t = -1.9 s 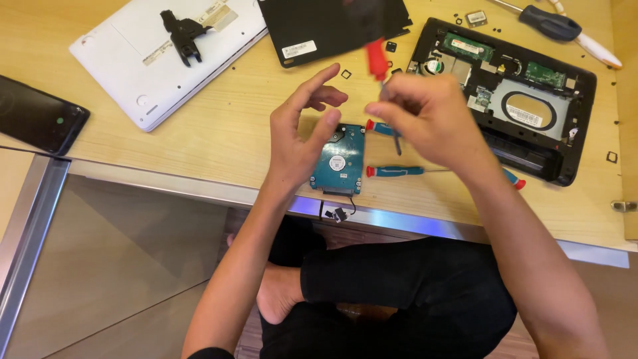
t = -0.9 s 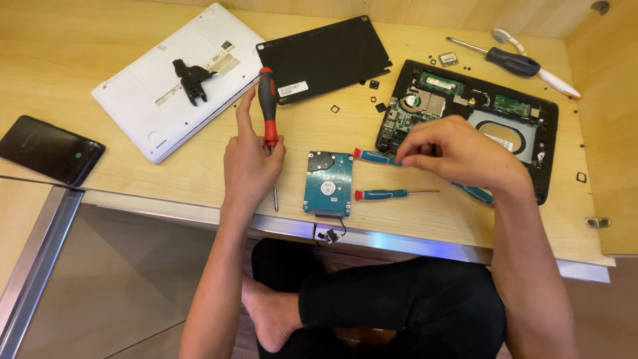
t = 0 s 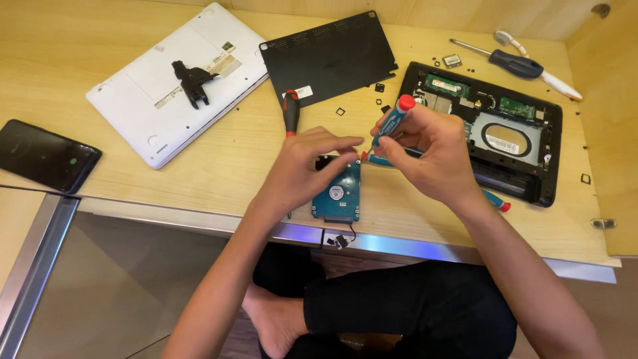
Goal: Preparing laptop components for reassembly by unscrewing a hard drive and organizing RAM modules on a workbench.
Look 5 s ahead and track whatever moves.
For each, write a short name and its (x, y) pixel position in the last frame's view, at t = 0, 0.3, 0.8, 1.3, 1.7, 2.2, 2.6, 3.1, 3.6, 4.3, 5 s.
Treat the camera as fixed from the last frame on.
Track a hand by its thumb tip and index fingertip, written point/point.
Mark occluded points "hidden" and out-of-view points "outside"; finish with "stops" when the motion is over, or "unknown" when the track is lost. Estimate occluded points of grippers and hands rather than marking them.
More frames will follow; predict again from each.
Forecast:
teal precision screwdriver with red cap: (391, 124) (358, 110) (361, 124) (359, 122) (360, 126) (354, 132) (350, 139) (399, 110) (380, 133) (393, 181) (395, 179)
left hand: (356, 157)/(364, 143) (351, 149)/(353, 136) (354, 155)/(357, 145) (353, 151)/(356, 146) (354, 156)/(355, 150) (355, 155)/(345, 163) (349, 158)/(333, 168) (359, 164)/(362, 140) (243, 164)/(251, 154) (226, 146)/(226, 138) (279, 168)/(278, 165)
right hand: (379, 143)/(377, 128) (348, 129)/(355, 115) (352, 142)/(361, 129) (350, 141)/(358, 128) (353, 148)/(354, 134) (337, 150)/(361, 141) (341, 160)/(345, 152) (383, 135)/(376, 130) (398, 149)/(398, 146) (415, 196)/(423, 194) (416, 193)/(421, 193)

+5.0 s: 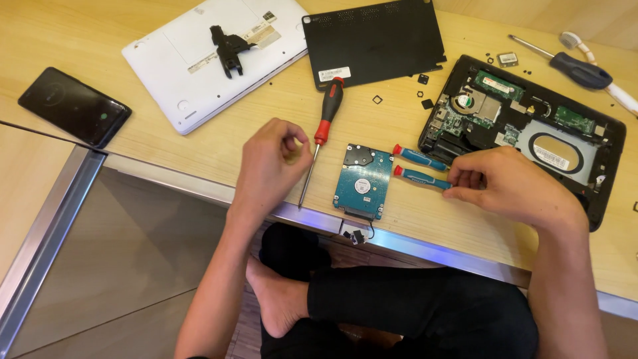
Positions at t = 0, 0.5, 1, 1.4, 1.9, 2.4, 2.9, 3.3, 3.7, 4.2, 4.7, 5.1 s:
teal precision screwdriver with red cap: (424, 178) (422, 177) (422, 177) (422, 177) (422, 177) (423, 177) (423, 177) (423, 176) (422, 177) (422, 176) (422, 173) (424, 164)
left hand: (305, 150)/(304, 147) (347, 152)/(347, 152) (361, 155)/(361, 158) (361, 160)/(364, 157) (356, 160)/(365, 147) (356, 154)/(359, 142) (341, 131)/(338, 133) (351, 154)/(342, 152) (348, 149)/(342, 151) (340, 148)/(333, 152) (308, 129)/(307, 137) (295, 124)/(296, 130)
right hand: (445, 196)/(450, 197) (444, 195)/(448, 194) (444, 194)/(448, 193) (445, 194)/(449, 194) (444, 193)/(449, 193) (445, 194)/(448, 193) (444, 194)/(448, 193) (444, 193)/(449, 192) (443, 193)/(451, 193) (444, 193)/(449, 192) (442, 190)/(450, 192) (453, 172)/(459, 193)

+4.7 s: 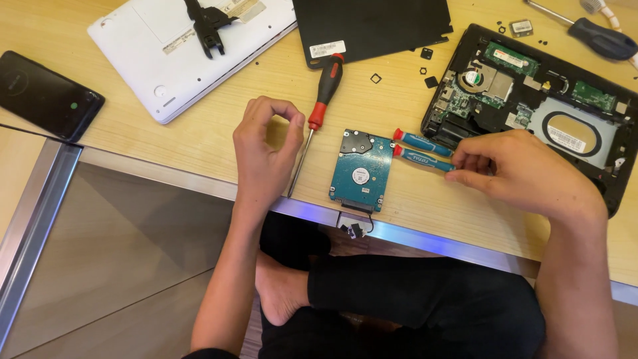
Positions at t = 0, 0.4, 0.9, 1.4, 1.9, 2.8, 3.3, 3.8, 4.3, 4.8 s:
left hand: (298, 115)/(297, 124) (283, 110)/(285, 117) (287, 110)/(286, 120) (294, 113)/(295, 121) (301, 124)/(300, 133) (286, 120)/(286, 122) (236, 67)/(246, 58) (192, 74)/(204, 60) (93, 132)/(104, 120) (282, 127)/(281, 129)
right hand: (447, 178)/(455, 180) (460, 158)/(465, 181) (455, 164)/(456, 177) (446, 182)/(458, 186) stops

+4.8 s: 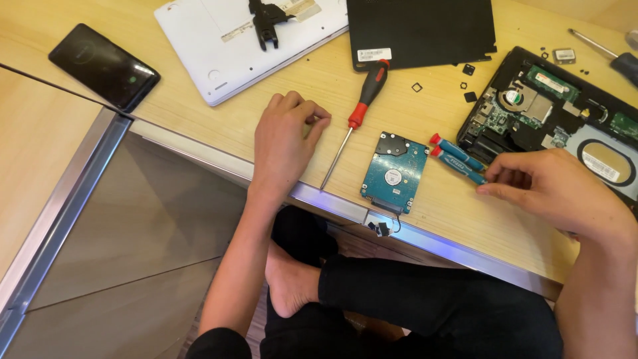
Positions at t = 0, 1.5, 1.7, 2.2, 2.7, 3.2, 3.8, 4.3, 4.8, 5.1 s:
left hand: (326, 120)/(325, 122) (350, 162)/(326, 156) (341, 166)/(318, 160) (343, 167)/(321, 160) (359, 155)/(353, 153) (356, 146)/(355, 142) (355, 144)/(357, 138) (355, 145)/(363, 144) stops

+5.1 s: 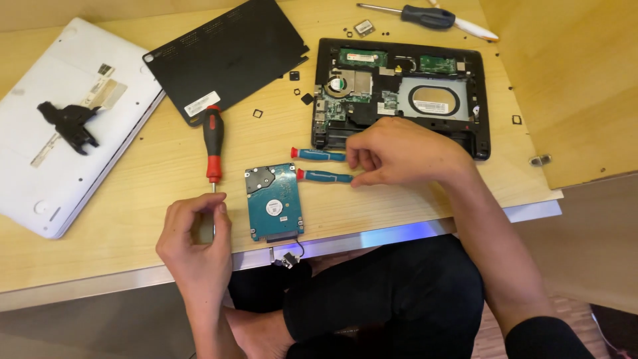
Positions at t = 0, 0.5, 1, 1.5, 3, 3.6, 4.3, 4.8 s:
teal precision screwdriver with red cap: (327, 177) (327, 176) (326, 173) (326, 172) (327, 156) (324, 161) stops
hard drive with teal circuit board: (274, 201) (274, 201) (274, 201) (275, 202) (290, 190) stops
tiny black screw: (141, 138) (141, 138) (141, 138) (141, 138) (141, 138) (150, 141) (161, 144) hidden
left hand: (216, 207)/(222, 199) (176, 199)/(179, 187) (280, 244)/(255, 221) (304, 219)/(267, 192) (138, 187)/(129, 176) (138, 156)/(148, 156) (159, 148)/(159, 146) (269, 171)/(264, 178)
right hand: (354, 187)/(358, 173) (352, 183)/(361, 173) (357, 188)/(363, 176) (360, 175)/(367, 176) (352, 170)/(363, 171) stops

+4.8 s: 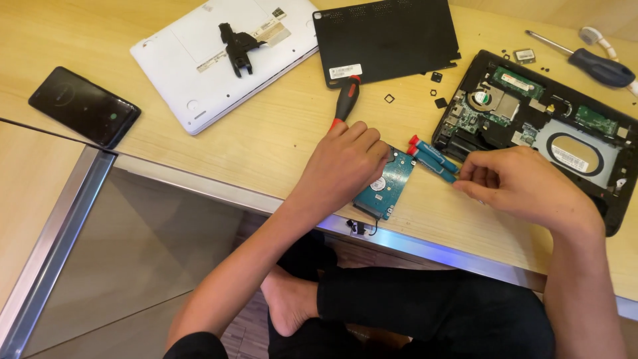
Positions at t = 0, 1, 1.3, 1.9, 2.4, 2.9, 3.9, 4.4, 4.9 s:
teal precision screwdriver with red cap: (435, 166) (434, 164) (434, 165) (434, 163) (434, 164) (436, 165) (432, 115) (437, 119) (430, 121)
left hand: (385, 152)/(377, 156) (382, 157)/(377, 164) (380, 165)/(370, 173) (379, 160)/(384, 152) (372, 174)/(371, 191) (374, 161)/(368, 172) (371, 170)/(381, 153) (369, 172)/(384, 130) (370, 171)/(384, 134)
right hand: (459, 187)/(465, 193) (457, 187)/(464, 192) (457, 187)/(466, 191) (458, 186)/(466, 191) (458, 187)/(466, 192) (463, 190)/(469, 196) (398, 136)/(400, 136) (401, 140)/(403, 141) (399, 141)/(400, 142)

